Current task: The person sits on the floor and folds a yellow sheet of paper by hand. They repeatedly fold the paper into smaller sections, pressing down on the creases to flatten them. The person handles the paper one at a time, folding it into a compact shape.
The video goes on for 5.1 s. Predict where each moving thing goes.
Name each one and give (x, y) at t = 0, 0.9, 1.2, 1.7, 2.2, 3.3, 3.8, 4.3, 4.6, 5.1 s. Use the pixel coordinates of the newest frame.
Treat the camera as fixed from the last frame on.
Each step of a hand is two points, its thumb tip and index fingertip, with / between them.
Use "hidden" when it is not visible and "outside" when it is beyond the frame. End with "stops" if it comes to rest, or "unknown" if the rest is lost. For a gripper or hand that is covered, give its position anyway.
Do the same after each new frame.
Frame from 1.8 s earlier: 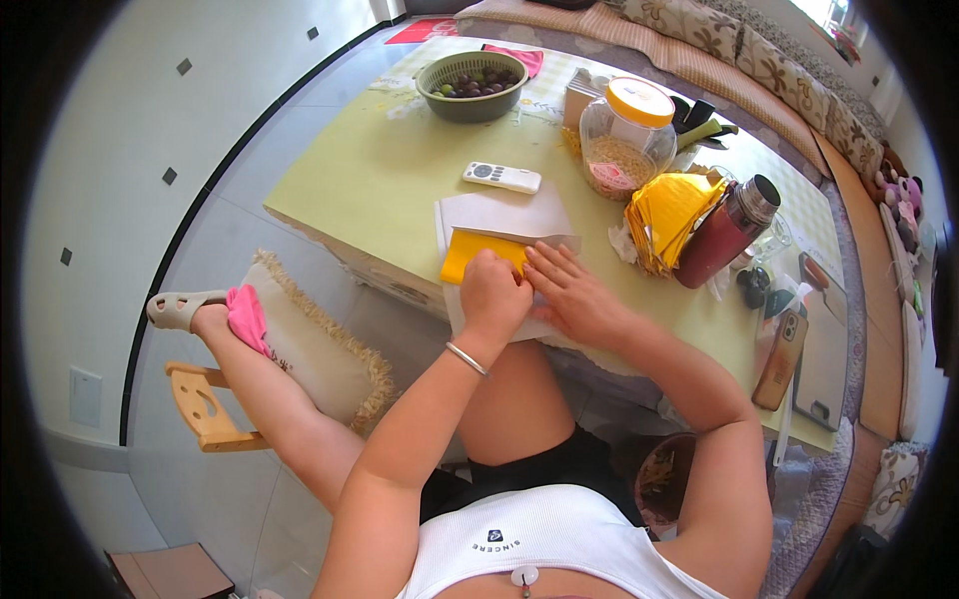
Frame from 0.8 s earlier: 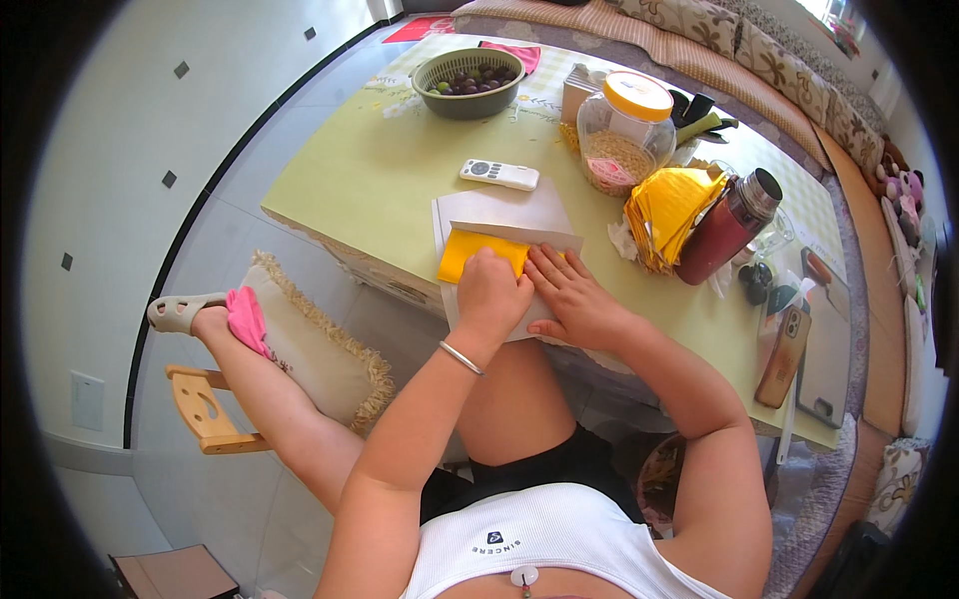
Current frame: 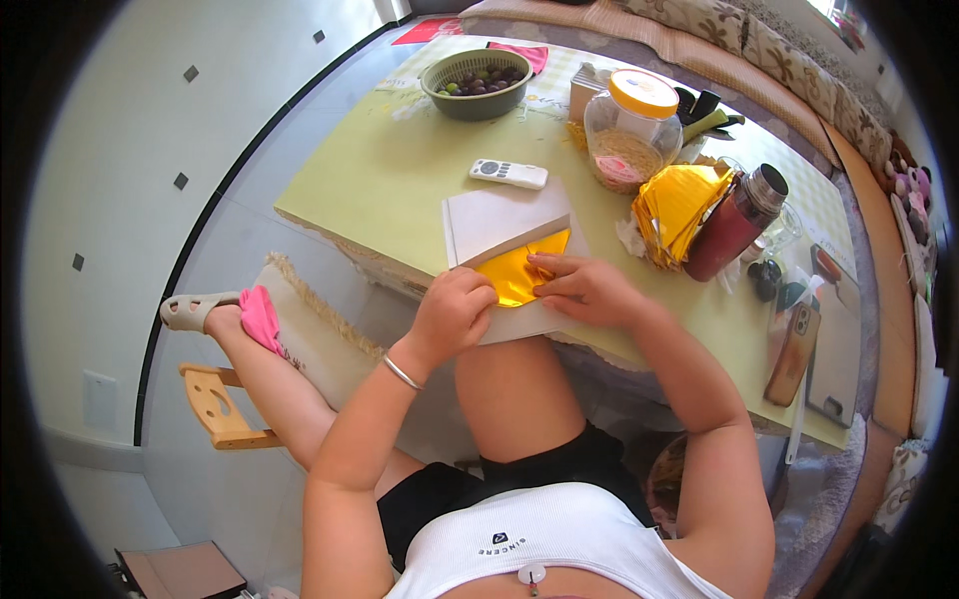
left hand: (488, 306)/(494, 298) (473, 282)/(468, 257) (471, 275)/(465, 257) (466, 272)/(461, 252) (479, 313)/(501, 285) (506, 284)/(510, 272) (516, 295)/(516, 267) (546, 347)/(538, 283) (521, 342)/(485, 278) (488, 306)/(478, 279)
right hand: (549, 310)/(538, 293) (521, 294)/(529, 294) (521, 294)/(524, 282) (521, 291)/(508, 264) (522, 291)/(509, 263) (551, 264)/(527, 249) (550, 276)/(543, 238) (550, 298)/(545, 237) (554, 299)/(545, 242) (554, 298)/(544, 246)

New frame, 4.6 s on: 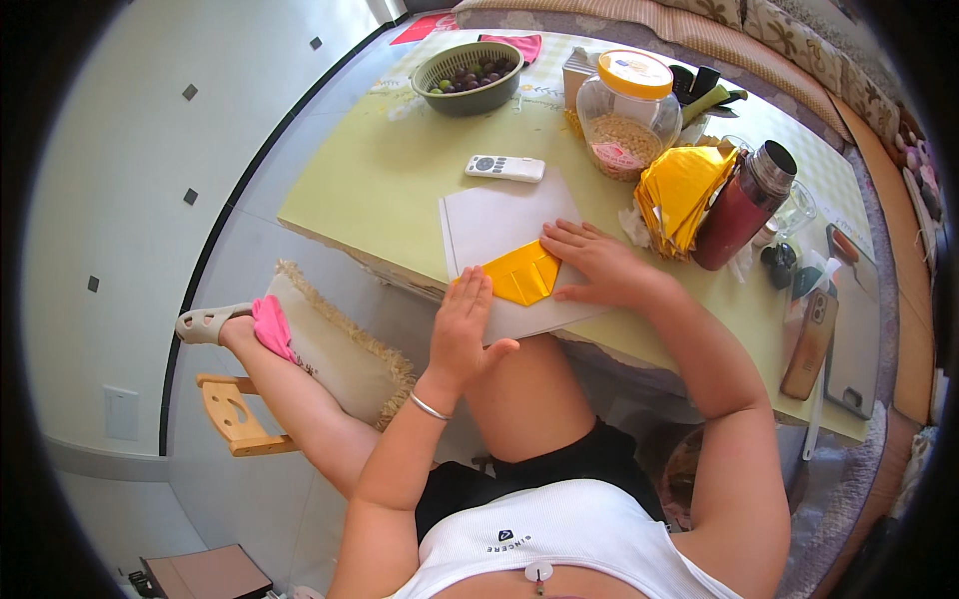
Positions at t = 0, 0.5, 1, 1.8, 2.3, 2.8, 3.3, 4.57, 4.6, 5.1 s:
gold foil paper sheet: (521, 273) (519, 275) (519, 284) (508, 262) (506, 267) (507, 277) (511, 291) (509, 299) stops
left hand: (524, 341)/(486, 276) (490, 305)/(479, 278) (469, 305)/(475, 292) (465, 312)/(455, 306) (462, 314)/(455, 309) (464, 320)/(460, 307) (463, 324)/(464, 316) (460, 327)/(464, 323) stops
right hand: (558, 295)/(546, 236) (558, 294)/(545, 240) (566, 289)/(547, 252) (569, 246)/(572, 238) (570, 253)/(566, 249) (570, 263)/(557, 241) (568, 274)/(565, 272) (563, 280)/(559, 276) stops

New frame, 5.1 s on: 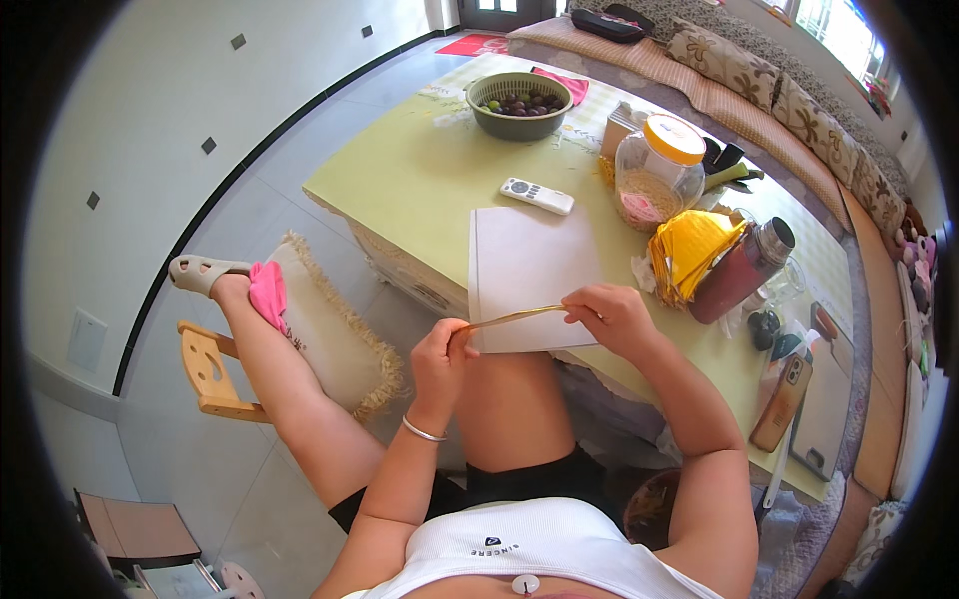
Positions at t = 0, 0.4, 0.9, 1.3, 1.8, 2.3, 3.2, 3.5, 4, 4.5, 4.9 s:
gold foil paper sheet: (518, 314) (514, 323) (516, 319) (523, 314) (518, 312) (532, 298) (533, 300) (526, 289) (653, 193) (694, 238) (665, 243)
left hand: (463, 327)/(468, 326) (461, 328)/(459, 318) (457, 333)/(453, 318) (462, 333)/(457, 318) (463, 341)/(460, 335) (495, 335)/(496, 333) (496, 339)/(505, 331) (476, 315)/(481, 304) (597, 163)/(608, 149) (679, 289)/(686, 270) (549, 306)/(546, 273)
right hand: (572, 307)/(569, 305) (573, 302)/(568, 296) (575, 297)/(568, 282) (581, 296)/(577, 268) (579, 303)/(576, 297) (590, 300)/(583, 294) (573, 302)/(581, 296) (595, 270)/(593, 263) (582, 283)/(585, 290) (565, 293)/(562, 290) (562, 315)/(556, 296)

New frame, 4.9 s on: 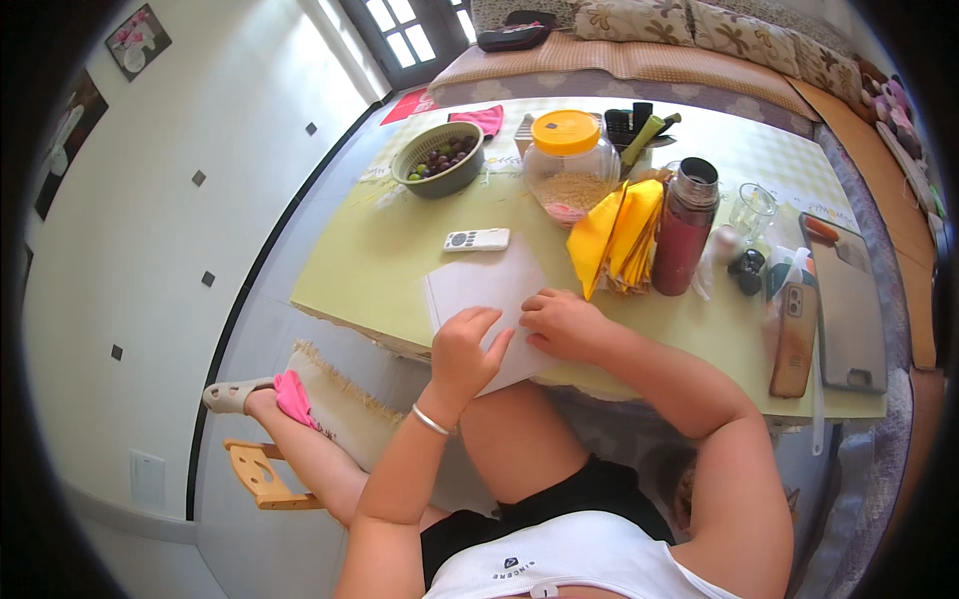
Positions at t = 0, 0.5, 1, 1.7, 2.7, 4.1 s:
gold foil paper sheet: (593, 240) (593, 240) (601, 236) (629, 220) (625, 228) (625, 228)
left hand: (512, 339)/(498, 310) (508, 316)/(500, 294) (560, 223)/(579, 259) (580, 204)/(601, 227) (499, 392)/(482, 367) (459, 335)/(454, 331)
right hand: (535, 340)/(525, 325) (539, 337)/(527, 300) (545, 332)/(544, 312) (549, 333)/(552, 324) (539, 370)/(521, 339) (553, 300)/(553, 291)

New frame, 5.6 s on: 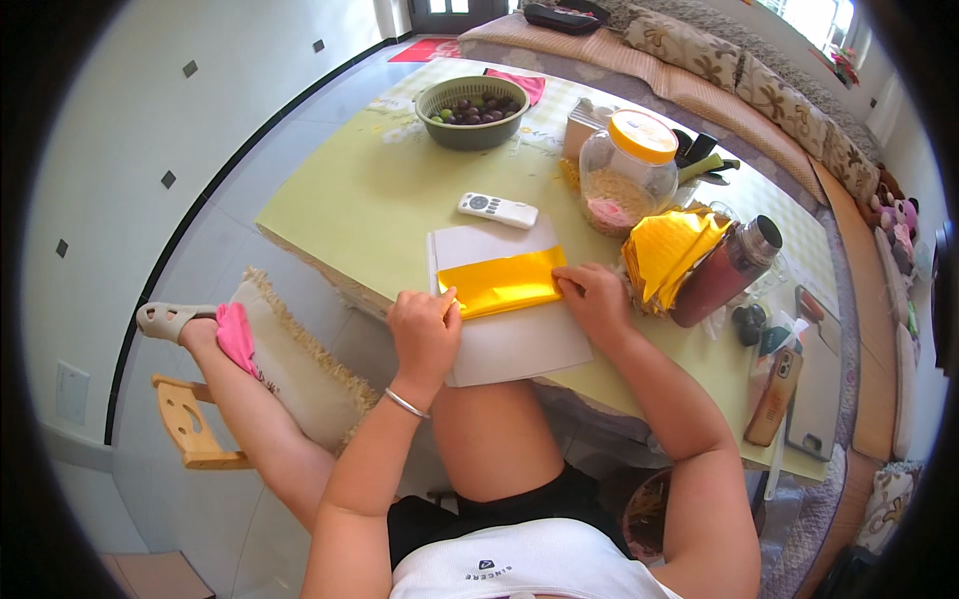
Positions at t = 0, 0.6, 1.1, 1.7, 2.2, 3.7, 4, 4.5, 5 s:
gold foil paper sheet: (503, 283) (506, 286) (501, 284) (504, 287) (502, 285) (503, 295) (504, 299) (505, 306) (506, 309)
left hand: (454, 306)/(454, 294) (453, 300)/(460, 270) (501, 373)/(499, 308) (464, 380)/(453, 318) (453, 293)/(444, 261) (442, 295)/(441, 300) (444, 298)/(443, 304) (444, 314)/(432, 319) (444, 315)/(432, 322)
right hand: (563, 282)/(559, 274) (565, 285)/(563, 280) (525, 330)/(517, 287) (544, 349)/(554, 295) (556, 290)/(551, 265) (562, 275)/(563, 281) (564, 281)/(566, 287) (564, 297)/(568, 300) (568, 305)/(574, 306)

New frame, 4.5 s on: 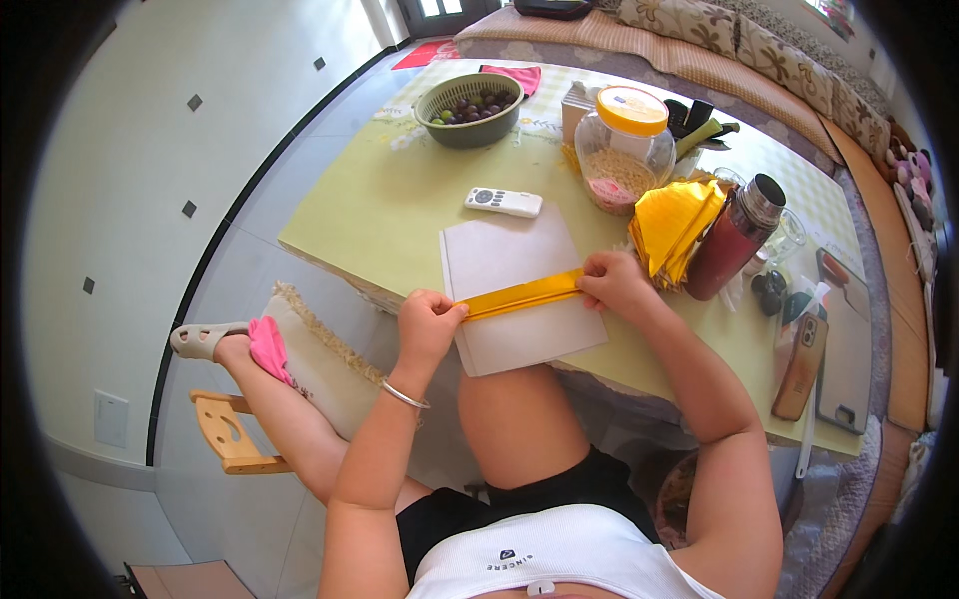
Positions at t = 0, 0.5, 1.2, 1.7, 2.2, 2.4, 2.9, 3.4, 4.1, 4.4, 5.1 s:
gold foil paper sheet: (520, 295) (520, 298) (523, 299) (526, 298) (522, 298) (519, 300) (527, 297) (518, 300) (473, 298) (492, 283) (514, 272)
stack of white-backed paper sheets: (518, 277) (518, 277) (518, 277) (518, 277) (518, 277) (518, 277) (518, 277) (518, 277) (516, 310) (524, 302) (518, 296)
left hand: (461, 307)/(450, 313) (461, 309)/(450, 316) (464, 313)/(450, 316) (485, 312)/(517, 300) (531, 347)/(523, 298) (532, 357)/(505, 298) (558, 354)/(518, 287) (527, 367)/(474, 310) (487, 315)/(489, 302) (513, 313)/(509, 285) (501, 369)/(497, 351)
right hand: (577, 281)/(582, 283) (582, 288)/(589, 289) (578, 288)/(587, 288) (560, 298)/(547, 261) (538, 364)/(530, 293) (544, 369)/(534, 292) unknown

